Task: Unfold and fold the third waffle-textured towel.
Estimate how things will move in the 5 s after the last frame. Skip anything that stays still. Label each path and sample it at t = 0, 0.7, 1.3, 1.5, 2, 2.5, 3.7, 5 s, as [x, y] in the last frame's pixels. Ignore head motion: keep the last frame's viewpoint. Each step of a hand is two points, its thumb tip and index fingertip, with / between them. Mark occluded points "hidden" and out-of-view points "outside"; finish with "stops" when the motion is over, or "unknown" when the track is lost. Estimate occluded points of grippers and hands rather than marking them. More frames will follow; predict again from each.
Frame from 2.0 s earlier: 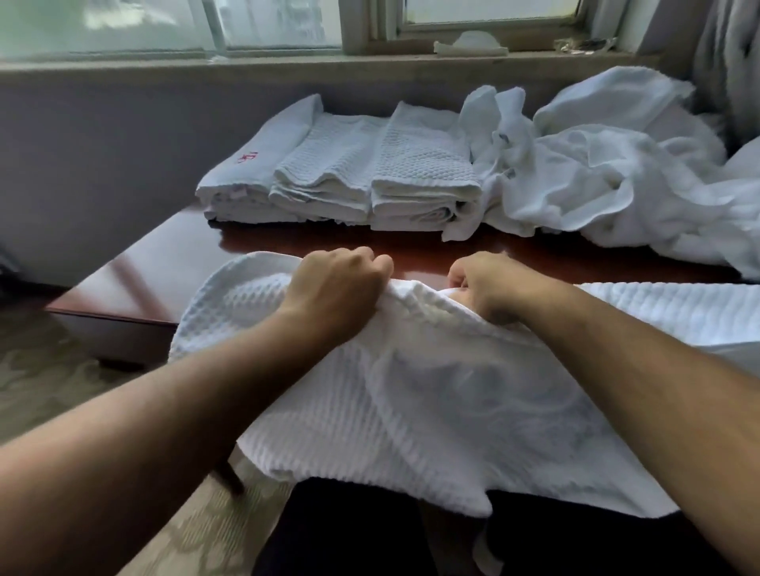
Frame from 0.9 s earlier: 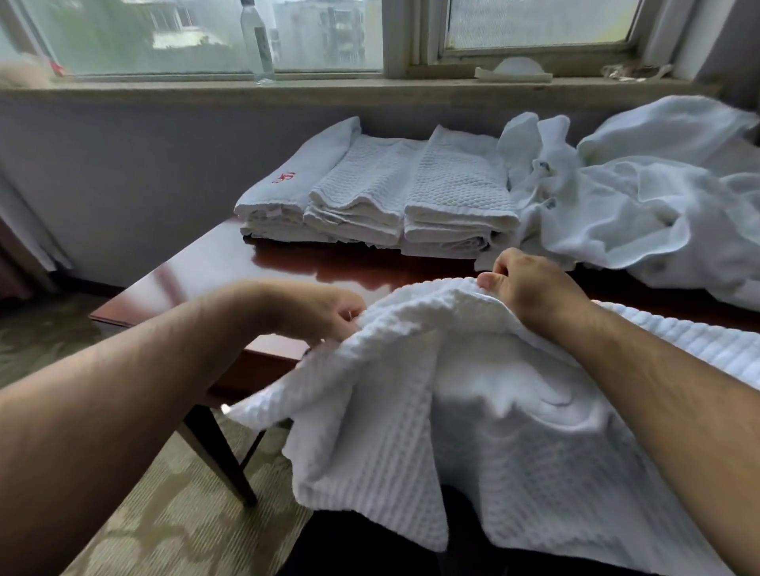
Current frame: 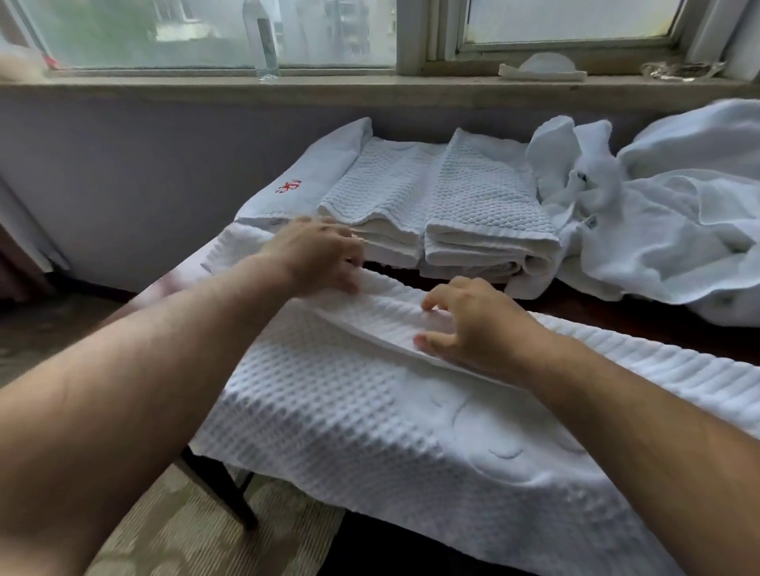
white waffle-textured towel: [475, 422] [448, 429] [443, 424] [440, 422] [455, 432] [448, 448] [516, 377] [487, 368]
left hand: [365, 283]/[362, 259] [223, 254]/[213, 244] [221, 299]/[245, 289] [218, 305]/[243, 299] [316, 317]/[332, 299] [379, 362]/[374, 356] outside [729, 430]/[701, 358]
right hand: [411, 336]/[423, 304] [388, 323]/[392, 325] [383, 331]/[382, 332] [383, 337]/[381, 342] [412, 341]/[410, 325] [451, 376]/[449, 377] outside outside

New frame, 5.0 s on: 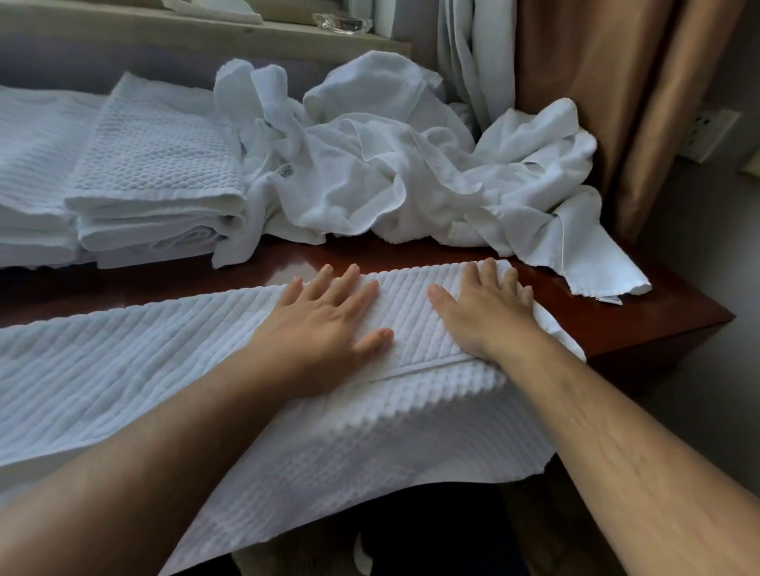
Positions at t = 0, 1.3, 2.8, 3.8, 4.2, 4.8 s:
white waffle-textured towel: [202, 350] [251, 355] [212, 328] [312, 387] [304, 353] [259, 373]
left hand: [389, 326]/[376, 275] [421, 339]/[414, 307] [402, 288]/[421, 335] [394, 291]/[400, 316] [400, 266]/[370, 281] [310, 260]/[293, 290]
right hand: [434, 283]/[474, 260] [556, 383]/[611, 352] [458, 326]/[474, 315] [475, 237]/[492, 269] [496, 236]/[504, 264] [383, 254]/[404, 278]

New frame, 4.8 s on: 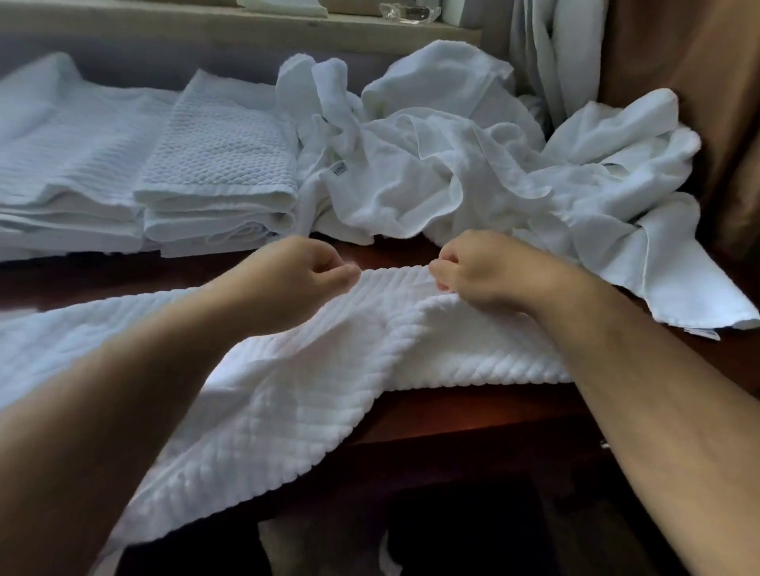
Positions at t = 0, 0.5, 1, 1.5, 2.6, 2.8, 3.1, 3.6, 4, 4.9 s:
white waffle-textured towel: [297, 374] [281, 413] [265, 391] [219, 367] [177, 364] [152, 364] [115, 396] [132, 372] [143, 366] [164, 373]
left hand: [356, 263]/[337, 293] [313, 367]/[298, 364] [289, 324]/[245, 364] [221, 323]/[202, 350] [35, 292]/outside outside outside outside outside outside/[10, 273]
right hand: [433, 261]/[454, 288] [364, 299]/[369, 301] [313, 317]/[336, 310] [229, 308]/[243, 314] [171, 312]/[196, 314] [172, 309]/[172, 309] outside/[9, 346] outside/[26, 328] outside/[27, 312] [80, 277]/[125, 291]

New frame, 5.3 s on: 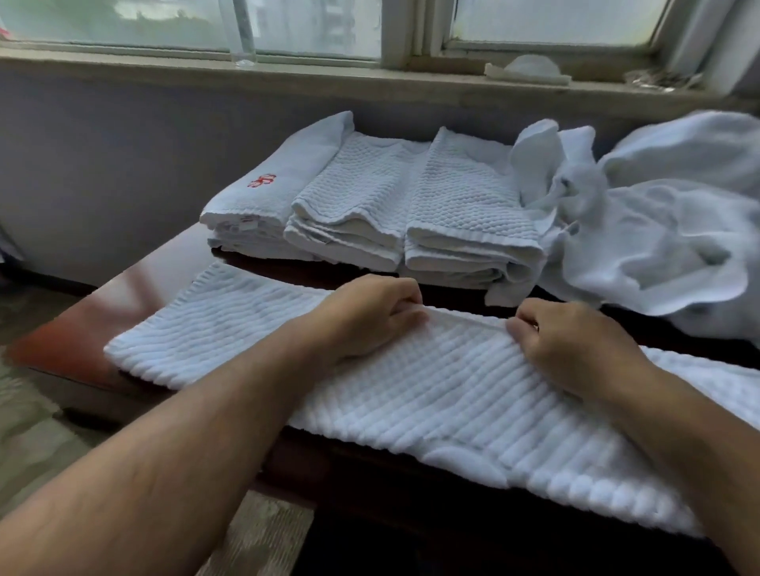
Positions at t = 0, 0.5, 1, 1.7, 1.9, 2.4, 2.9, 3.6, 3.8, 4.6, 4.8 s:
white waffle-textured towel: [469, 398] [464, 382] [503, 394] [570, 429] [583, 439] [595, 449] [501, 357] [501, 385] [504, 389] [425, 380] [399, 311]
left hand: [426, 311]/[416, 307] [403, 287]/[362, 300] [515, 328]/[501, 314] [675, 343]/[648, 349] [711, 363]/[671, 357] outside [754, 430]/[732, 368] [706, 393]/[709, 377] [694, 384]/[706, 371] [479, 289]/[473, 302] [332, 288]/[332, 297]
right hand: [510, 314]/[527, 334] [529, 317]/[551, 334] [576, 310]/[604, 345] outside outside outside outside outside outside [473, 335]/[458, 319] [358, 367]/[361, 337]

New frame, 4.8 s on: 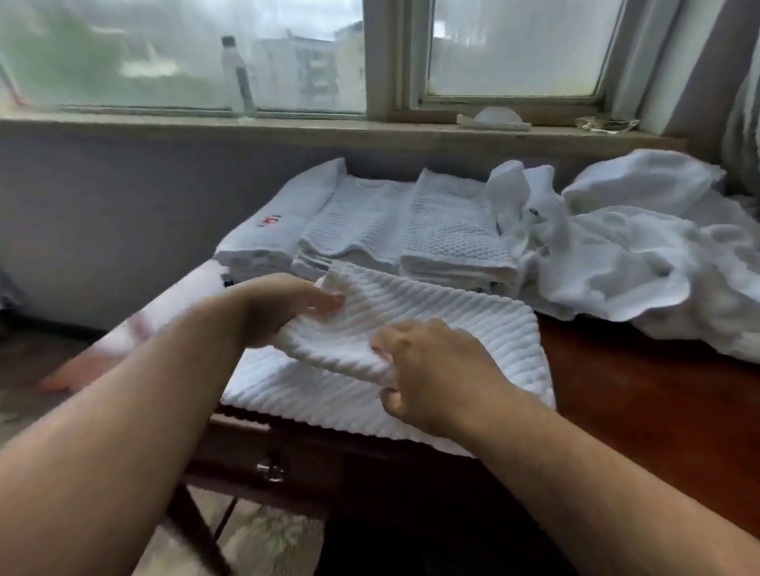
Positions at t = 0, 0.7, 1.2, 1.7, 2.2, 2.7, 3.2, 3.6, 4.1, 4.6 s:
white waffle-textured towel: [404, 327] [346, 341] [313, 361] [371, 380] [399, 399] [402, 389] [377, 347] [336, 310] [319, 307] [352, 248]
left hand: [344, 309]/[343, 318] [219, 307]/[207, 324] [288, 328]/[281, 297] [330, 341]/[313, 308] [352, 350]/[329, 315] [355, 358]/[323, 325] [354, 219]/[337, 196] [282, 170]/[283, 192] [278, 192]/[282, 219] [316, 259]/[329, 255]
right hand: [372, 374]/[372, 349] [234, 363]/[254, 373] [317, 365]/[330, 323] [412, 370]/[418, 331] [562, 357]/[530, 365] [497, 366]/[507, 352] [472, 219]/[466, 206] [390, 205]/[375, 209] [343, 270]/[332, 265] [382, 184]/[379, 181]

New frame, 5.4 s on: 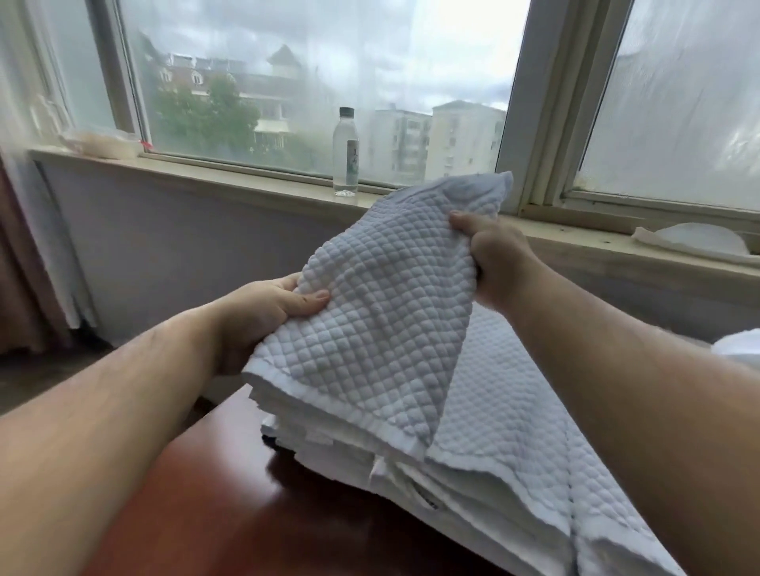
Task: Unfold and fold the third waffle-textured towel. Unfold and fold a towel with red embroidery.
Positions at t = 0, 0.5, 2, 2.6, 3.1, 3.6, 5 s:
white waffle-textured towel: [386, 309] [368, 331] [392, 353] [392, 353] hidden hidden hidden
left hand: [332, 298]/[346, 285] [312, 302]/[326, 316] [620, 433]/[605, 398] outside outside outside unknown
right hand: [445, 221]/[436, 222] [442, 274]/[439, 266] [740, 412]/[744, 445] outside outside outside unknown

